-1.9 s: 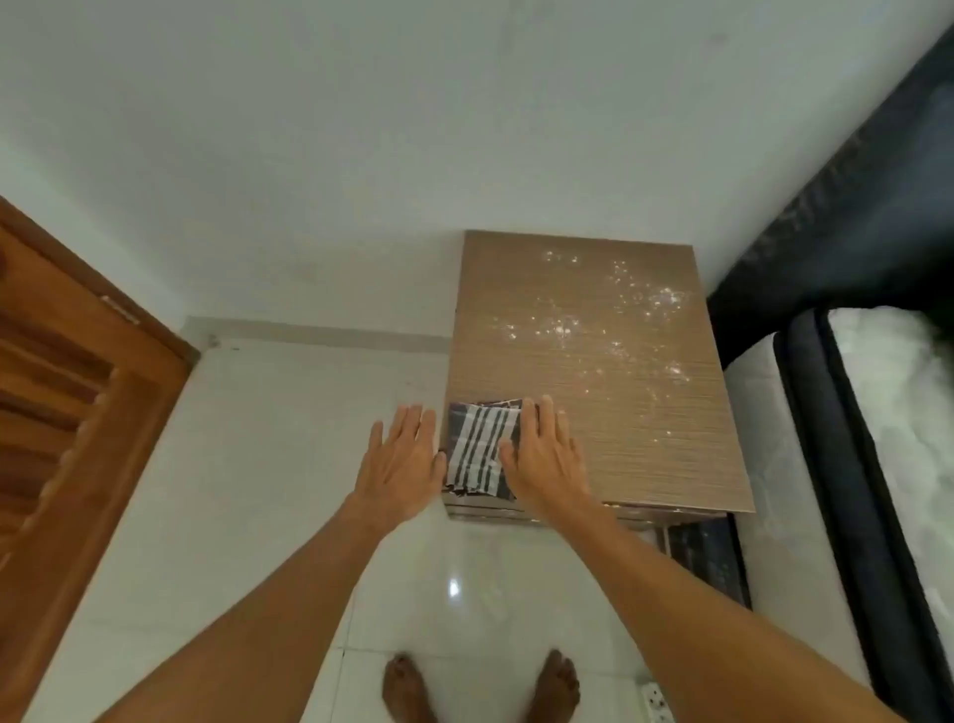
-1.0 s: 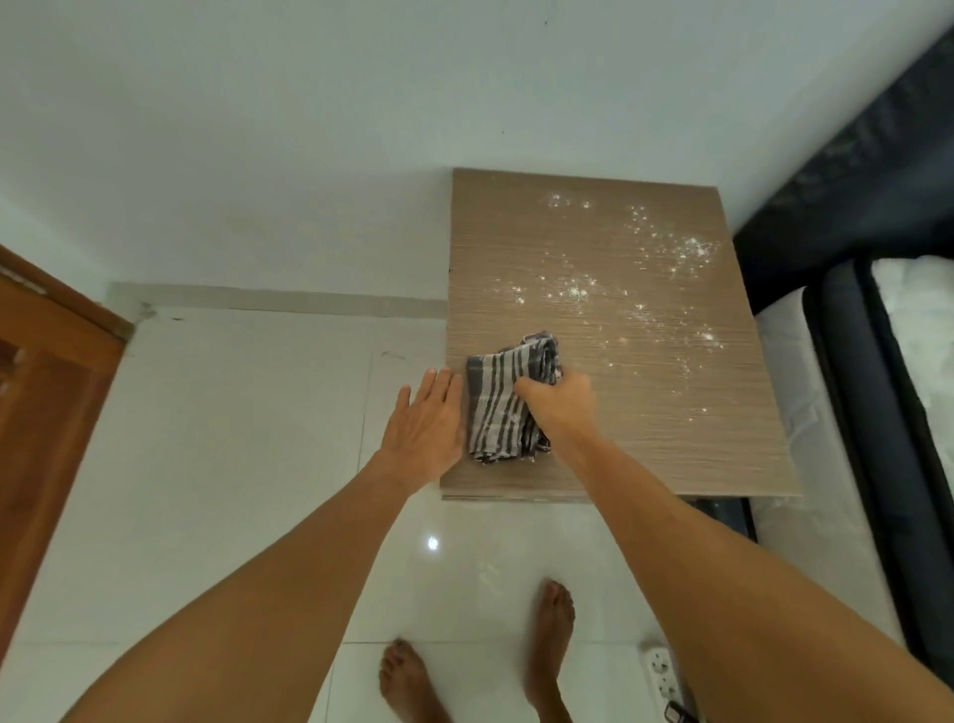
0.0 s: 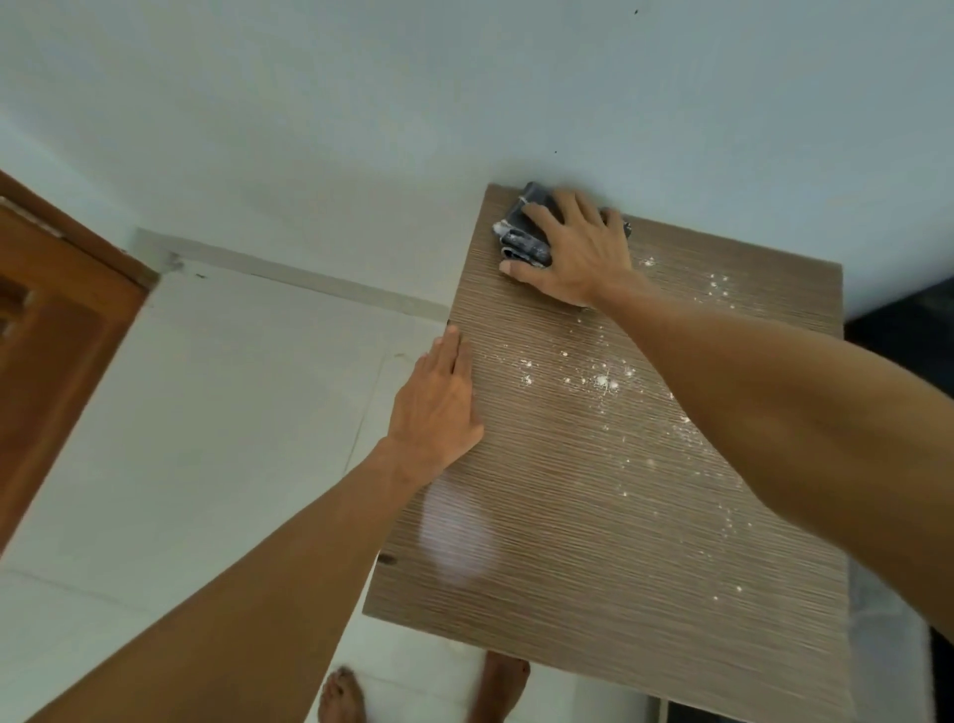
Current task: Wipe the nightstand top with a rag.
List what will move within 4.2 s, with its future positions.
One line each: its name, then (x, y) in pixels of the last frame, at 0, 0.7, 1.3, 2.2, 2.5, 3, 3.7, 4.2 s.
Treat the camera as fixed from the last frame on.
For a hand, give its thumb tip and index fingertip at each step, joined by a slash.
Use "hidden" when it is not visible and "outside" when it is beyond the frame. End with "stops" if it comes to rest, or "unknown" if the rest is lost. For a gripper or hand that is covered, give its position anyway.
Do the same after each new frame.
dark plaid rag: (543, 228) (533, 263) (503, 388) (422, 572) (422, 640) (620, 365) (635, 253) (598, 357)
left hand: (472, 393)/(464, 331) (460, 396)/(463, 332) (431, 395)/(456, 336) (460, 401)/(462, 352) (472, 416)/(472, 365) (535, 372)/(525, 324) (527, 368)/(523, 323) (522, 367)/(520, 324)
right hand: (504, 263)/(532, 217) (502, 283)/(502, 245) (472, 406)/(472, 363) (402, 621)/(391, 564) (428, 676)/(382, 653) (613, 396)/(600, 352) (606, 267)/(597, 234) (568, 364)/(562, 328)

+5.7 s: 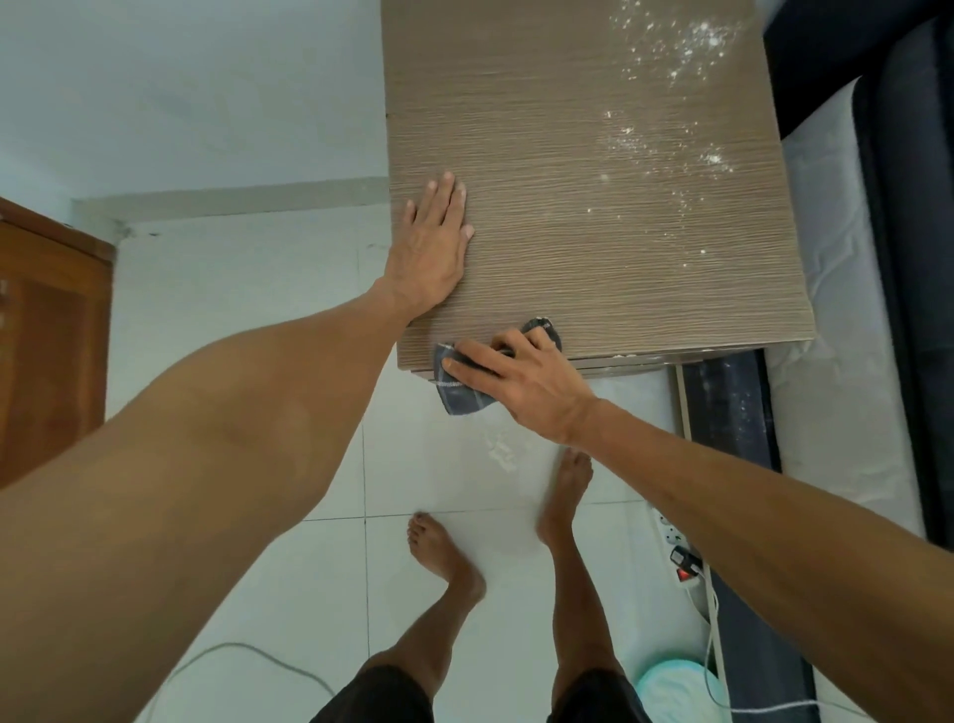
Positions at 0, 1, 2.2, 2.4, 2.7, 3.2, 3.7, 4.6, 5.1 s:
dark plaid rag: (484, 368) outside (595, 163) (584, 225) (572, 291) (579, 382) (696, 96) (670, 13) (667, 175)
left hand: (465, 226)/(455, 187) (550, 138)/(533, 100) (533, 166)/(518, 126) (530, 186)/(517, 147) (527, 218)/(516, 176) (550, 225)/(533, 183) (619, 149)/(597, 113) (616, 144)/(597, 107) (606, 153)/(591, 114)
right hand: (504, 379)/(454, 358) outside (575, 173)/(570, 139) (565, 241)/(558, 203) (551, 320)/(545, 280) (608, 411)/(546, 378) (708, 129)/(685, 66) (653, 20)/outside (647, 185)/(639, 148)

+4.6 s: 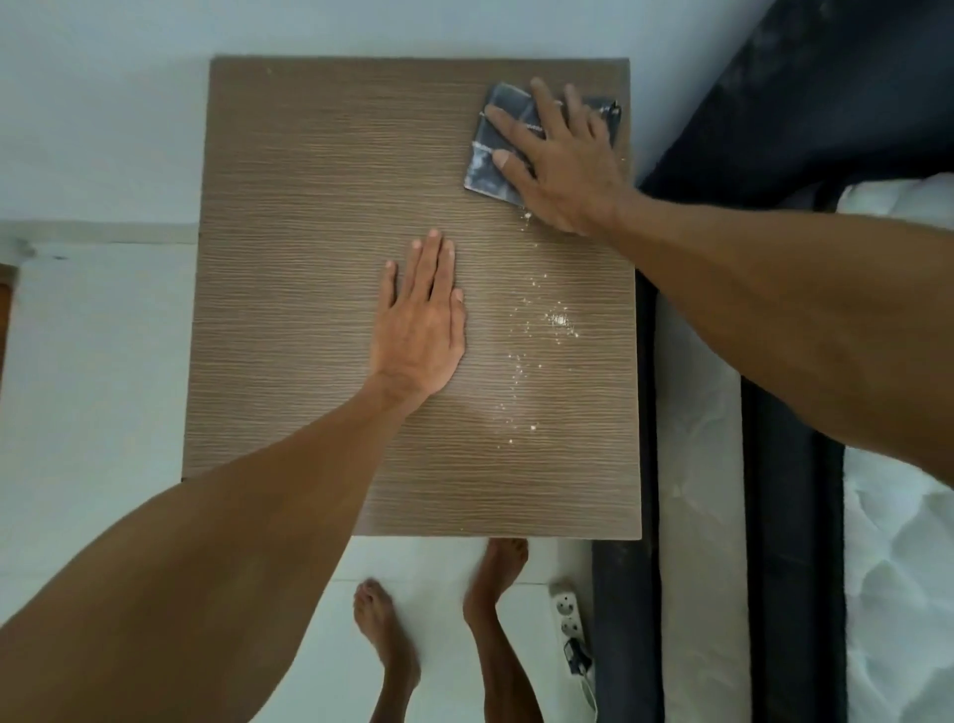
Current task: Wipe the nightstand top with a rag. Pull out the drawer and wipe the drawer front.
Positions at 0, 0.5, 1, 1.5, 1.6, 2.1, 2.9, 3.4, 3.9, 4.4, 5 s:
dark plaid rag: (529, 143) (503, 335) (467, 492) (494, 570) (520, 558) (622, 225) (561, 125) (562, 261) (562, 399) (532, 508) (445, 643)
left hand: (452, 291)/(439, 243) (438, 302)/(430, 253) (425, 359)/(426, 310) (462, 387)/(460, 336) (484, 381)/(482, 330) (528, 309)/(517, 261) (523, 310)/(513, 261) (498, 311)/(490, 252) (503, 316)/(497, 269) (475, 436)/(478, 386) (367, 602)/(386, 558)
right hand: (503, 154)/(500, 108) (475, 349)/(477, 299) (445, 519)/(439, 465) (522, 624)/(454, 584) (549, 621)/(484, 565) (623, 272)/(605, 197) (543, 139)/(526, 110) (548, 289)/(534, 248) (546, 425)/(531, 379) (546, 561)/(501, 499) (465, 681)/(424, 618)

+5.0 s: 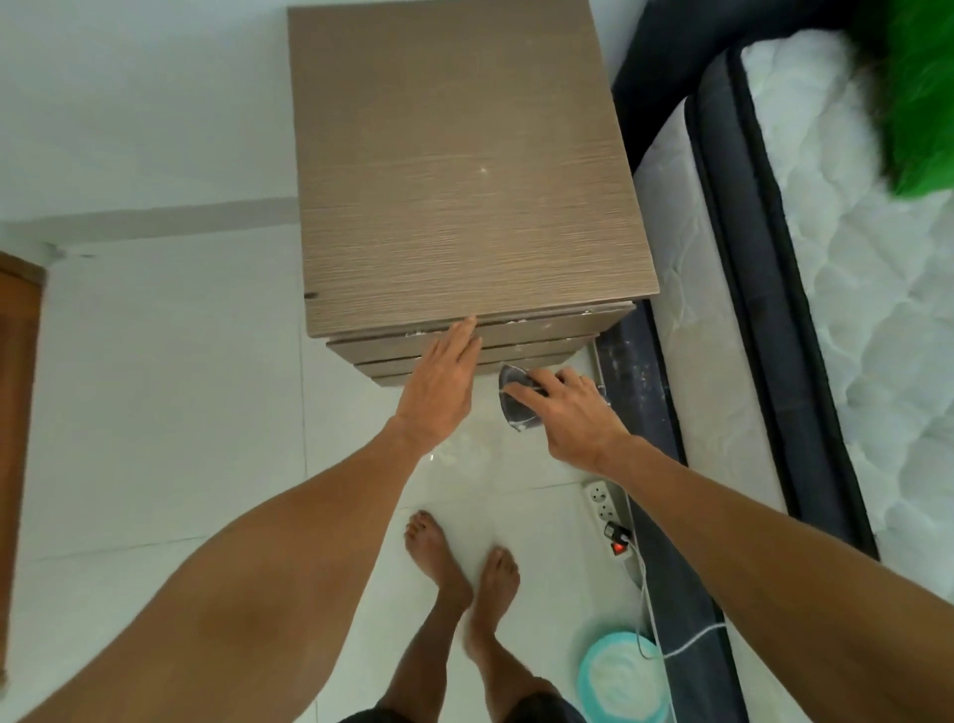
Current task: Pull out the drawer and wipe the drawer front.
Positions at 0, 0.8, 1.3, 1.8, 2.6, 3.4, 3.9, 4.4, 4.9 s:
dark plaid rag: (529, 398) (438, 404) (437, 403) (394, 361) (516, 350) (645, 383) (589, 420) (539, 414) (600, 350)
wood-grain drawer: (489, 334) (485, 331) (494, 346) (491, 351) (483, 357) (486, 355) (482, 361) (475, 336) (464, 343)
left hand: (462, 378)/(473, 340) (366, 393)/(356, 340) (365, 397)/(358, 340) (359, 401)/(360, 357) (428, 392)/(433, 349) (425, 390)/(433, 348) (342, 374)/(333, 360) (341, 350)/(325, 342) (350, 351)/(336, 359)
right hand: (549, 426)/(510, 381) (456, 431)/(429, 389) (452, 433)/(429, 389) (401, 389)/(375, 347) (526, 379)/(519, 336) (648, 378)/(667, 352) (584, 422)/(611, 396) (548, 412)/(561, 385) (611, 359)/(631, 351)

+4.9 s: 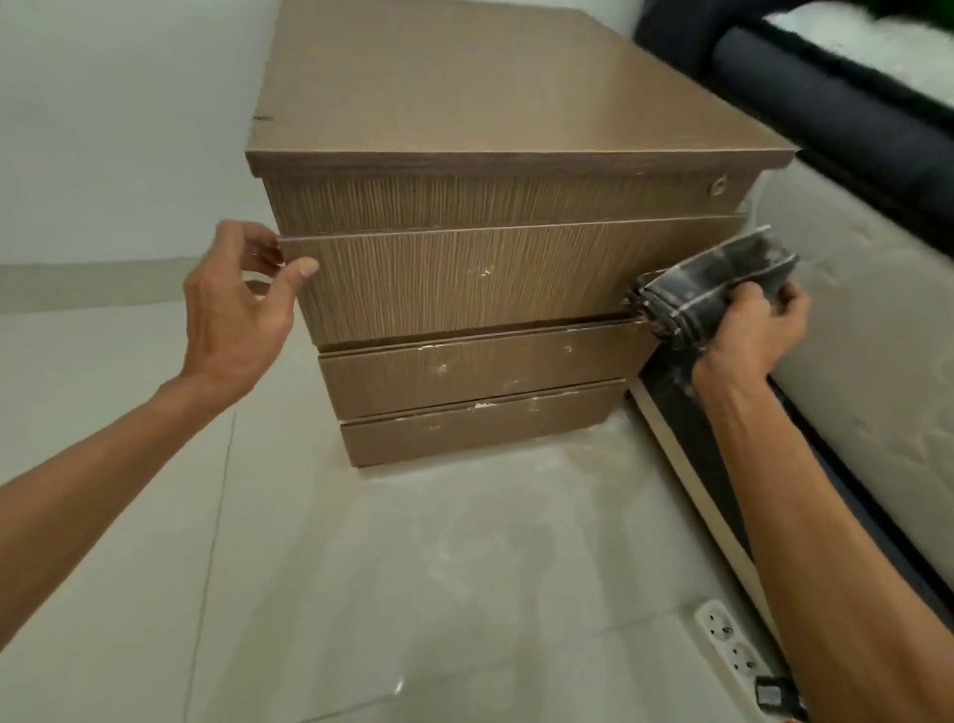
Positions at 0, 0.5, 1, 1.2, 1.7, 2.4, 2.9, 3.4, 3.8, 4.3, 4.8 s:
dark plaid rag: (708, 286) (685, 275) (574, 269) (489, 274) (318, 280) (415, 428) (453, 392) (373, 378) (481, 368) (635, 345) (680, 378)
wood-grain drawer: (504, 279) (498, 291) (519, 295) stops
wood-grain drawer: (492, 367) (492, 367) (492, 367) (492, 367) (492, 367) (508, 380) (518, 398) (515, 407) (510, 400) (496, 399) (505, 399)
left hand: (315, 257)/(287, 243) (305, 258)/(278, 248) (305, 256)/(280, 247) (295, 250)/(285, 256) (202, 205)/(281, 251) (330, 373)/(337, 346) (317, 394)/(331, 365) (315, 392)/(313, 364) (364, 378)/(371, 366) (364, 374)/(365, 371) (346, 396)/(342, 379)
right hand: (733, 290)/(761, 270) (712, 282)/(736, 257) (537, 266)/(618, 253) (447, 278)/(533, 249) (299, 308)/(290, 250) (412, 451)/(396, 416) (461, 412)/(452, 371) (347, 409)/(341, 360) (462, 398)/(465, 351) (622, 372)/(634, 328) (680, 381)/(686, 377)

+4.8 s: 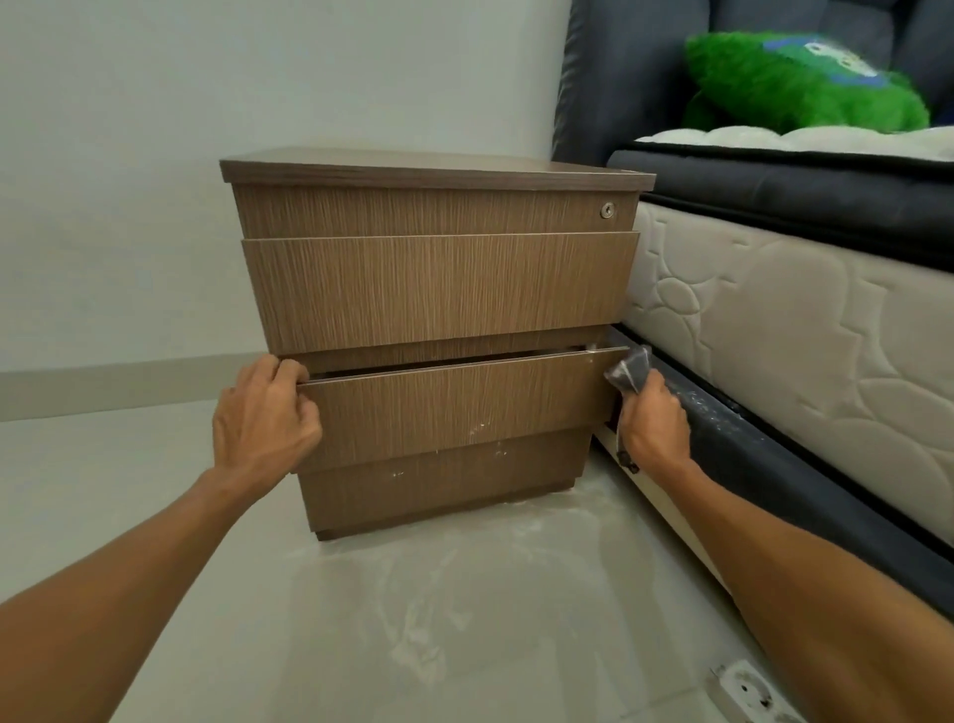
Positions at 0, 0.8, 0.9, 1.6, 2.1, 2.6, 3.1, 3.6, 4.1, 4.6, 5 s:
dark plaid rag: (630, 388) (605, 386) (614, 380) (492, 396) (357, 422) (331, 477) (485, 472) (453, 471) (358, 503) (437, 468) (557, 447)
wood-grain drawer: (450, 482) (450, 482) (450, 482) (450, 482) (450, 482) (450, 482) (447, 479) (450, 484) (487, 507) (459, 490) (462, 491)
left hand: (301, 401)/(299, 386) (293, 377)/(271, 361) (293, 378)/(274, 364) (290, 379)/(276, 374) (291, 377)/(277, 373) (293, 399)/(274, 384) (309, 484)/(309, 464) (303, 503)/(309, 474) (324, 521)/(327, 502) (334, 491)/(342, 473) (333, 488)/(341, 474)
right hand: (631, 388)/(637, 387) (605, 384)/(619, 378) (614, 376)/(633, 370) (484, 396)/(513, 388) (350, 430)/(375, 402) (331, 497)/(340, 456) (480, 482)/(494, 449) (447, 485)/(460, 447) (350, 526)/(341, 481) (444, 491)/(437, 455) (568, 478)/(555, 438)

